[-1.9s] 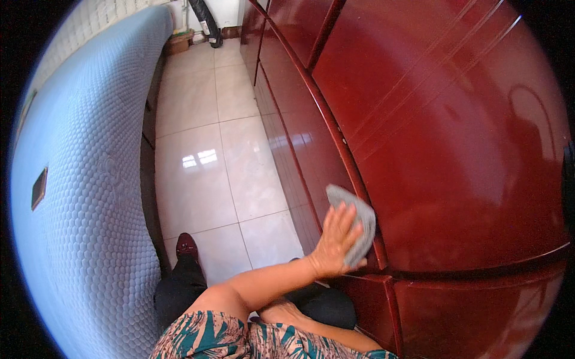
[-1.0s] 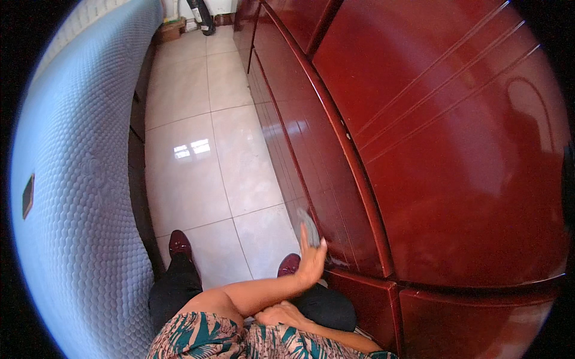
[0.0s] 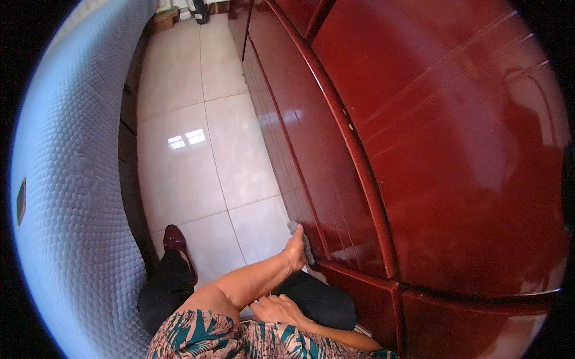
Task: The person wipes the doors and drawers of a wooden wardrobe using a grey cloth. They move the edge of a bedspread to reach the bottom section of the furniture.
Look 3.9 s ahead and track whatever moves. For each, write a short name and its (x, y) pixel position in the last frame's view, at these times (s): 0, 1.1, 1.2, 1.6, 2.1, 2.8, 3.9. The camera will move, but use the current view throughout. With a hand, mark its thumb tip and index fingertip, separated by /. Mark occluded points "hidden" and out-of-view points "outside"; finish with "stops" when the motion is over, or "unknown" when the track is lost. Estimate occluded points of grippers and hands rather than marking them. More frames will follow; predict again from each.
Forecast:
grey cloth: (302, 241) (308, 228) (311, 235) (276, 224) (292, 214) (300, 190) (294, 103)
left hand: (301, 221)/(315, 227) (301, 250)/(318, 226) (303, 256)/(321, 233) (268, 207)/(272, 209) (298, 220)/(298, 220) (307, 201)/(305, 197) (315, 129)/(300, 109)
right hand: (258, 315)/(257, 306) (248, 319)/(251, 302) (248, 319)/(253, 303) (247, 319)/(251, 302) (253, 316)/(250, 305) (248, 319)/(247, 303) (250, 309)/(243, 296)

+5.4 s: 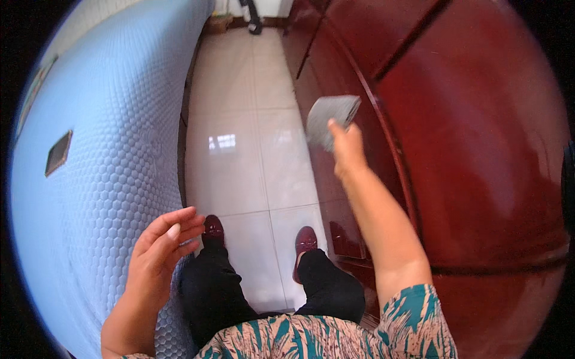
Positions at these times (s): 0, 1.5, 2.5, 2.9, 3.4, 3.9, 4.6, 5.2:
grey cloth: (330, 119) (306, 129) (267, 147) (323, 84) (365, 147) (341, 47) (360, 131) (320, 83)
left hand: (176, 227)/(191, 212) (141, 217)/(152, 204) (242, 136)/(260, 145) (326, 87)/(322, 93) (378, 175)/(370, 139) (352, 51)/(340, 43) (371, 159)/(365, 126) (326, 83)/(318, 80)
right hand: (328, 122)/(329, 121) (312, 140)/(312, 132) (277, 153)/(270, 146) (272, 189)/(276, 180) (258, 225)/(259, 214) (265, 215)/(261, 213) (262, 225)/(261, 218) (265, 217)/(264, 213)

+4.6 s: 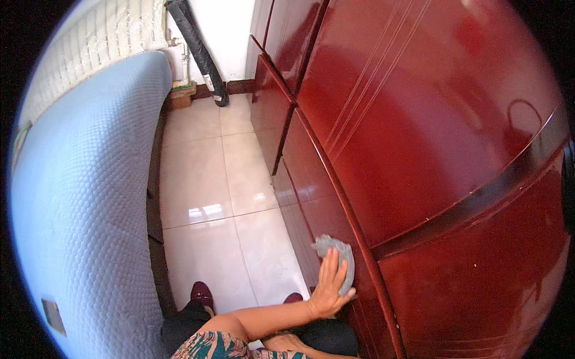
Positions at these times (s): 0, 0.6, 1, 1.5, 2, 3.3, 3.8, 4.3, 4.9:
grey cloth: (338, 260) (282, 179) (314, 268) (292, 204) (278, 169) (279, 168) (298, 241) (281, 185) (306, 291)
left hand: (354, 287)/(344, 256) (290, 180)/(281, 172) (326, 275)/(311, 258) (297, 214)/(290, 195) (285, 185)/(283, 167) (281, 180)/(284, 162) (307, 250)/(298, 233) (289, 188)/(281, 180) (304, 279)/(310, 282)
right hand: (257, 339)/(254, 330) (258, 344)/(257, 337) (259, 349)/(260, 339) (263, 346)/(263, 335) (270, 348)/(268, 333) (273, 350)/(268, 336) stops

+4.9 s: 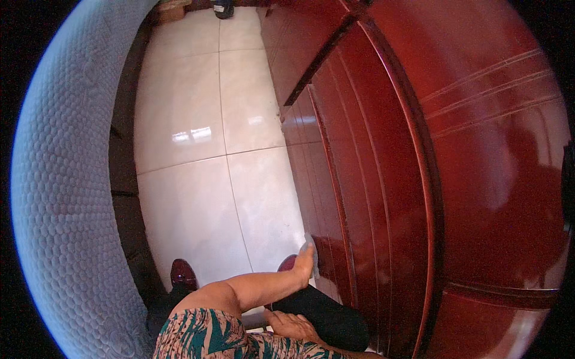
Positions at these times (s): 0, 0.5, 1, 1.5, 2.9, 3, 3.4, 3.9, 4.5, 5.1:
grey cloth: (309, 251) (289, 146) (297, 183) (312, 261) (367, 121) (345, 75) (310, 123) (398, 235) (451, 283) (435, 303)
left hand: (310, 238)/(313, 240) (284, 132)/(295, 137) (290, 174)/(297, 180) (314, 243)/(319, 251) (383, 152)/(364, 117) (363, 99)/(349, 88) (322, 124)/(314, 126) (382, 264)/(384, 229) (430, 314)/(437, 270) (400, 336)/(430, 313)

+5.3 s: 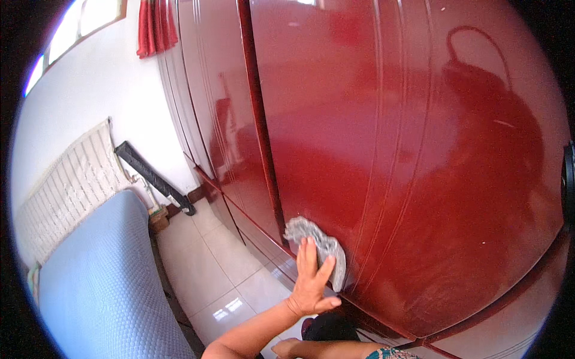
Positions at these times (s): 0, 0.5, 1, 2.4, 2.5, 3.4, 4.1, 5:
grey cloth: (318, 249) (331, 117) (299, 192) (333, 193) (298, 214) (238, 81) (231, 180) (251, 172)
left hand: (345, 299)/(336, 253) (371, 177)/(348, 119) (332, 226)/(308, 193) (338, 223)/(331, 206) (302, 235)/(294, 222) (262, 93)/(237, 70) (230, 172)/(227, 171) (264, 183)/(246, 165)
right hand: (281, 357)/(280, 352) (289, 356)/(293, 350) (289, 357)/(292, 348) (293, 355)/(291, 349) (293, 354)/(291, 349) (282, 357)/(283, 352) (282, 352)/(279, 348) (280, 352)/(285, 354)

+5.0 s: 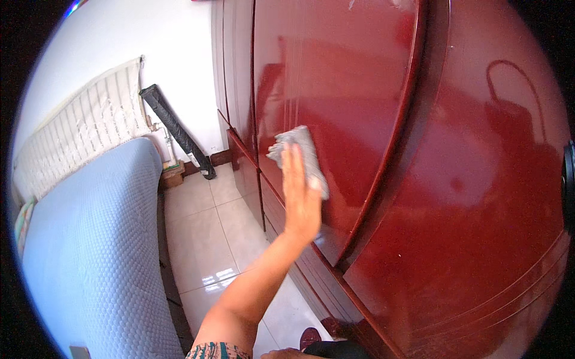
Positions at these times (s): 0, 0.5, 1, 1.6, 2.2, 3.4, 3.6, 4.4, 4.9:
grey cloth: (301, 160) (322, 174) (312, 194) (275, 74) (294, 209) (265, 192) (270, 224) (326, 275) (316, 273)
left hand: (316, 180)/(296, 147) (341, 203)/(320, 163) (330, 213)/(308, 184) (291, 76)/(271, 64) (300, 219)/(293, 205) (270, 189)/(265, 187) (277, 222)/(269, 217) (345, 301)/(327, 276) (334, 283)/(313, 269)
right hand: (265, 358)/outside (264, 358)/outside (264, 354)/(274, 356) (264, 357)/(270, 358) outside outside/(272, 357) outside/(272, 358) outside outside

